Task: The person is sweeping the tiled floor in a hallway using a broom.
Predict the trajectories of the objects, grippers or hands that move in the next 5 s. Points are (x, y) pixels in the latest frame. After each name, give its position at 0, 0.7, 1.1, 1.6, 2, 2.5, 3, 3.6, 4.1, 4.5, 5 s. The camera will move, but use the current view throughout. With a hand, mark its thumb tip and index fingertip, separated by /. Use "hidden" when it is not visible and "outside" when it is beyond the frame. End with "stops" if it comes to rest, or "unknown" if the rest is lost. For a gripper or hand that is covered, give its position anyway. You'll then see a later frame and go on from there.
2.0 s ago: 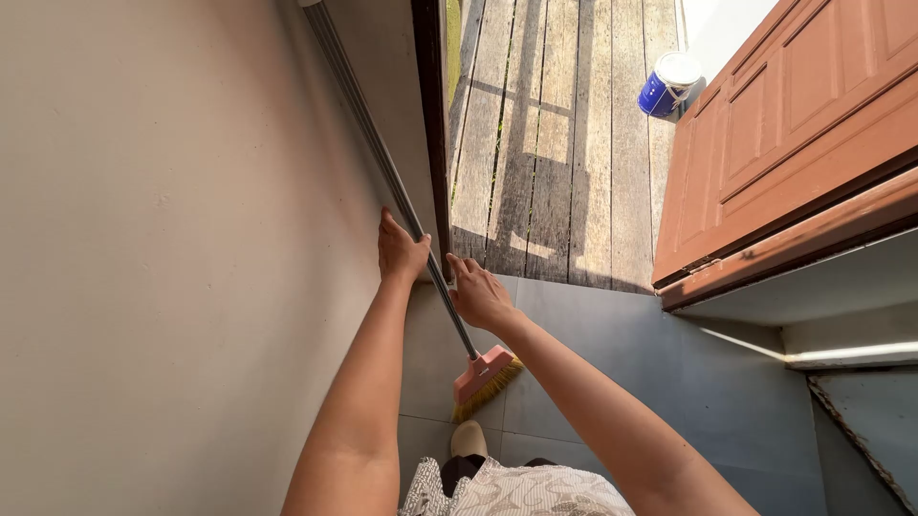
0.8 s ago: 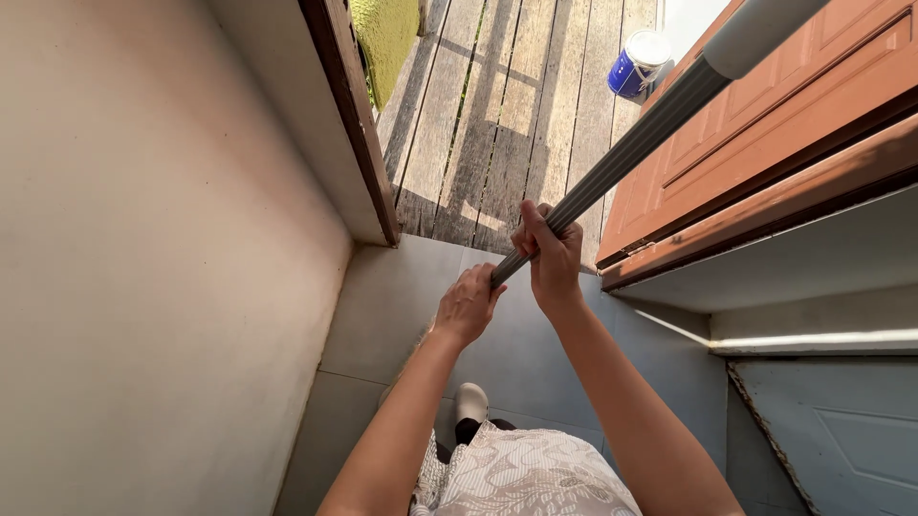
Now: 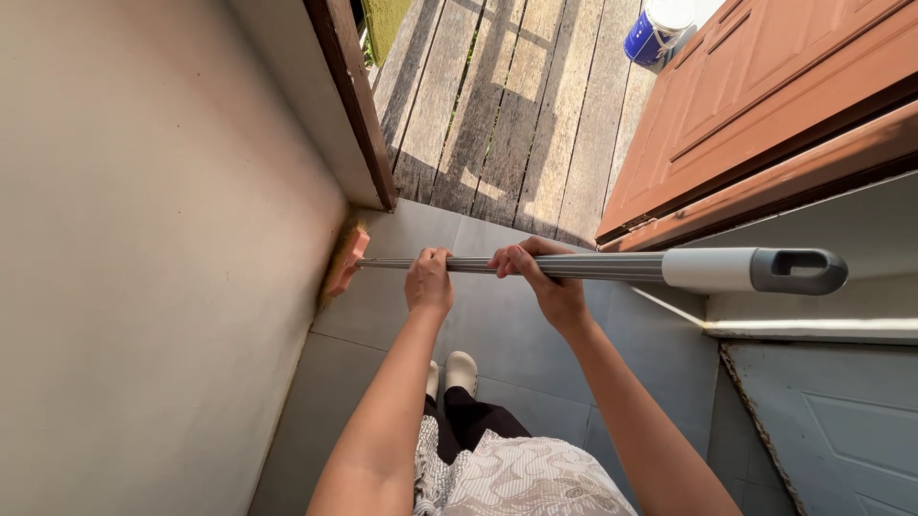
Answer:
broom with grey handle and pink head: (470, 264) (493, 231) (477, 228) (560, 214) (531, 217) (583, 217) (565, 225) (682, 307) (770, 391) (852, 386) (843, 328)
left hand: (441, 279)/(448, 259) (467, 241)/(466, 234) (458, 241)/(458, 238) (531, 231)/(537, 228) (490, 238)/(496, 232) (550, 232)/(560, 229) (523, 243)/(533, 238) (632, 310)/(652, 310) (691, 373)/(707, 401) (805, 394)/(828, 396) (819, 341)/(834, 333)
right hand: (515, 248)/(510, 267) (555, 199)/(562, 230) (522, 192)/(528, 224) (622, 164)/(617, 199) (601, 176)/(610, 202) (648, 175)/(648, 211) (649, 188)/(646, 219) (800, 305)/(780, 331) (887, 425)/(870, 429) (870, 385)/(878, 400) (831, 310)/(834, 321)

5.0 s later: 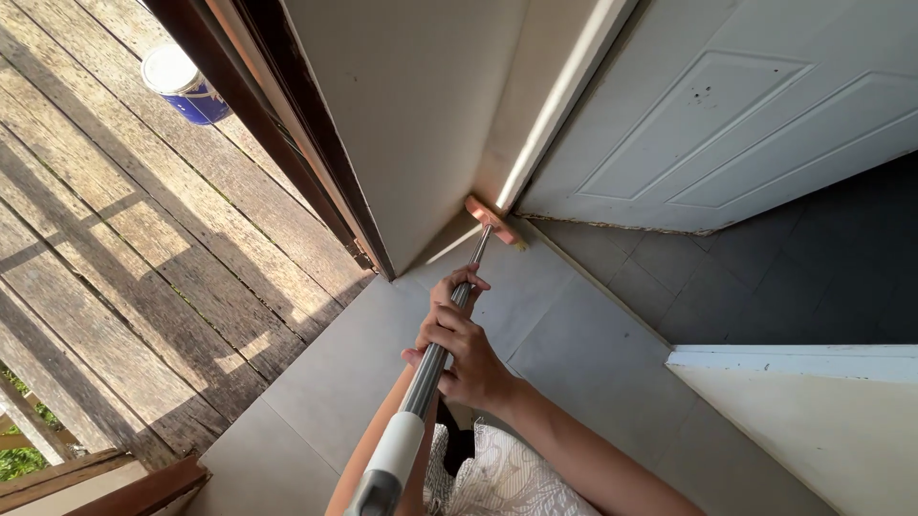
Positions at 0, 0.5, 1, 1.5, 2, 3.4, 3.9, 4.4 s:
broom with grey handle and pink head: (458, 301) (400, 274) (406, 254) (445, 274) (402, 334) (370, 394) (287, 447) (375, 363)
left hand: (477, 291)/(475, 276) (421, 276)/(423, 265) (422, 268)/(426, 256) (456, 279)/(465, 262) (422, 337)/(424, 326) (401, 364)/(395, 354) (311, 437)/(321, 431) (364, 354)/(369, 371)
right hand: (408, 357)/(425, 352) (332, 331)/(359, 322) (334, 324)/(370, 313) (396, 335)/(423, 326) (354, 427)/(367, 419) (286, 491)/(320, 473) (417, 421)/(406, 379) (398, 366)/(393, 335)

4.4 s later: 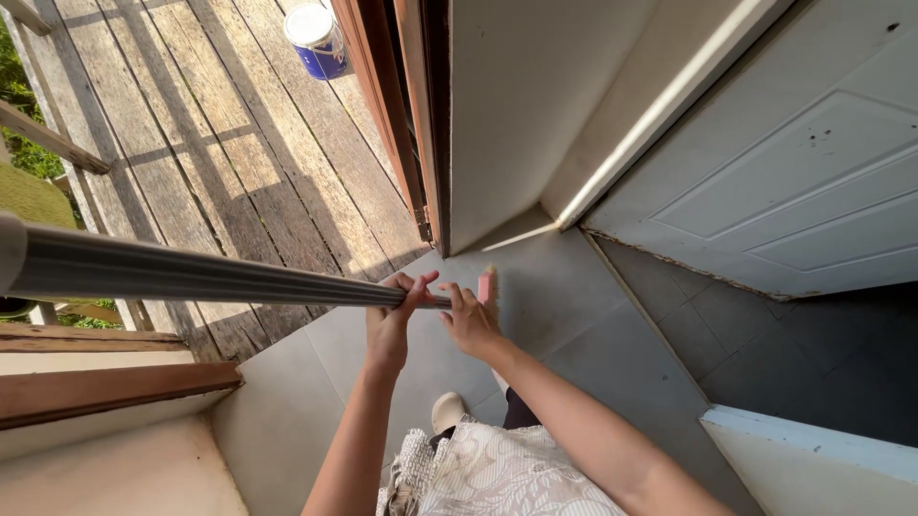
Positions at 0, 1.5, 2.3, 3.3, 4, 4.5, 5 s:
broom with grey handle and pink head: (423, 301) (541, 264) (440, 318) (376, 389) (445, 398) (454, 435) (648, 439)
left hand: (420, 282)/(420, 299) (553, 246)/(551, 262) (414, 317)/(425, 338) (348, 400)/(357, 413) (425, 417)/(427, 427) (464, 468)/(456, 477) (674, 460)/(664, 464)
right hand: (440, 316)/(443, 287) (541, 270)/(549, 272) (451, 326)/(452, 314) (398, 377)/(393, 373) (470, 382)/(467, 378) (455, 420)/(457, 412) (642, 422)/(644, 425)

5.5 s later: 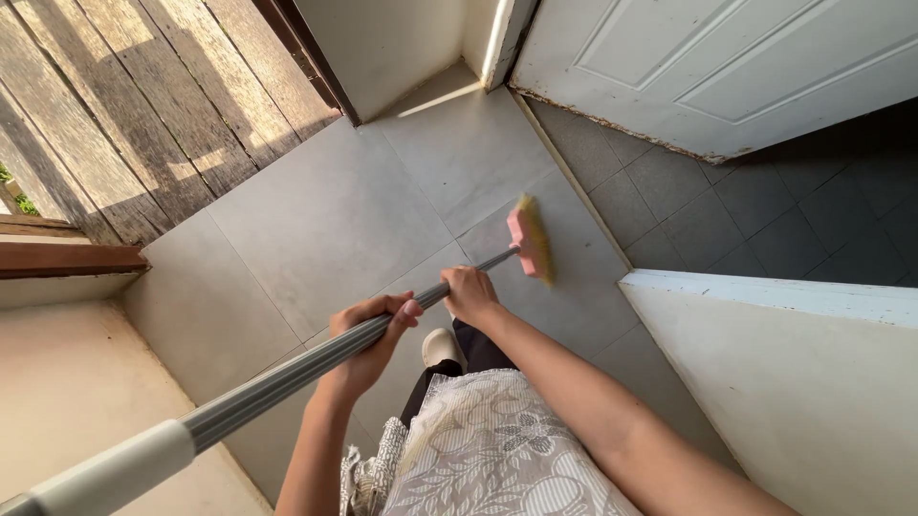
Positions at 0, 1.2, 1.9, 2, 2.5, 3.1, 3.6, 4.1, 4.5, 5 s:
broom with grey handle and pink head: (430, 297) (379, 338) (447, 221) (463, 206) (274, 192) (363, 162) (262, 318) (184, 464) (227, 417) (314, 446)
left hand: (413, 306)/(414, 317) (353, 363)/(352, 374) (421, 220)/(414, 240) (439, 206)/(436, 226) (208, 168)/(224, 197) (314, 151)/(326, 176) (201, 347)/(225, 366) outside (182, 453)/(164, 428) (314, 478)/(321, 489)
right hand: (442, 288)/(446, 286) (401, 323)/(400, 322) (470, 216)/(471, 219) (483, 203)/(483, 207) (312, 201)/(313, 203) (400, 161)/(398, 164) (296, 294)/(297, 297) (244, 402)/(249, 399) (268, 402)/(281, 389) (355, 469)/(347, 460)

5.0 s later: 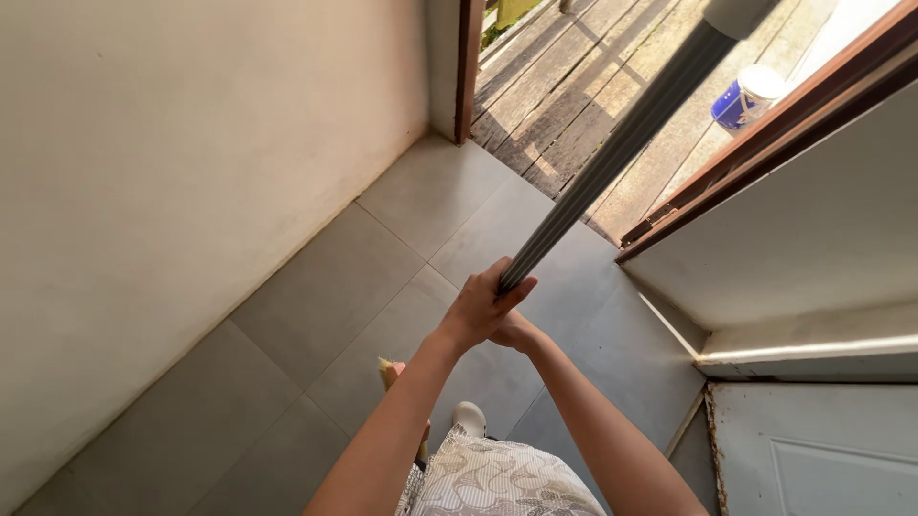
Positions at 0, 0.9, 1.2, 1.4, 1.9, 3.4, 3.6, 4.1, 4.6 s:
broom with grey handle and pink head: (509, 281) outside outside outside outside outside outside outside outside
left hand: (536, 281)/(504, 291) outside outside outside outside outside outside outside outside
right hand: (464, 321)/(464, 313) outside outside outside outside outside outside outside outside

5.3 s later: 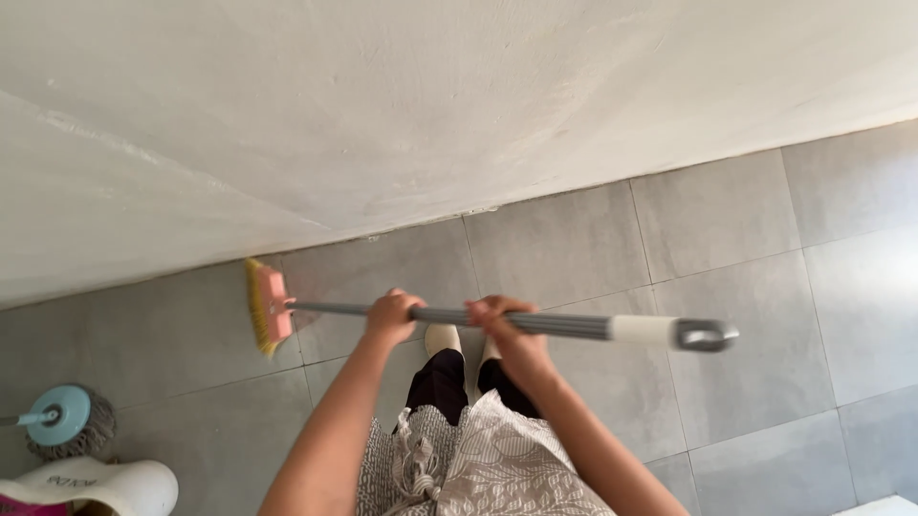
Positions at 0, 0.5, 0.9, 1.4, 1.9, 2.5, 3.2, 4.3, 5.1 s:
broom with grey handle and pink head: (438, 315) (649, 350) (686, 374) (420, 453) (616, 507) outside outside outside outside
left hand: (416, 314)/(424, 310) (618, 323)/(623, 323) (646, 363)/(653, 333) (405, 431)/(415, 426) (592, 455)/(631, 449) (496, 514)/(508, 500) outside outside outside
right hand: (474, 314)/(483, 333) (744, 363)/(747, 401) (899, 400)/(884, 463) (461, 472)/(468, 488) outside outside outside outside outside

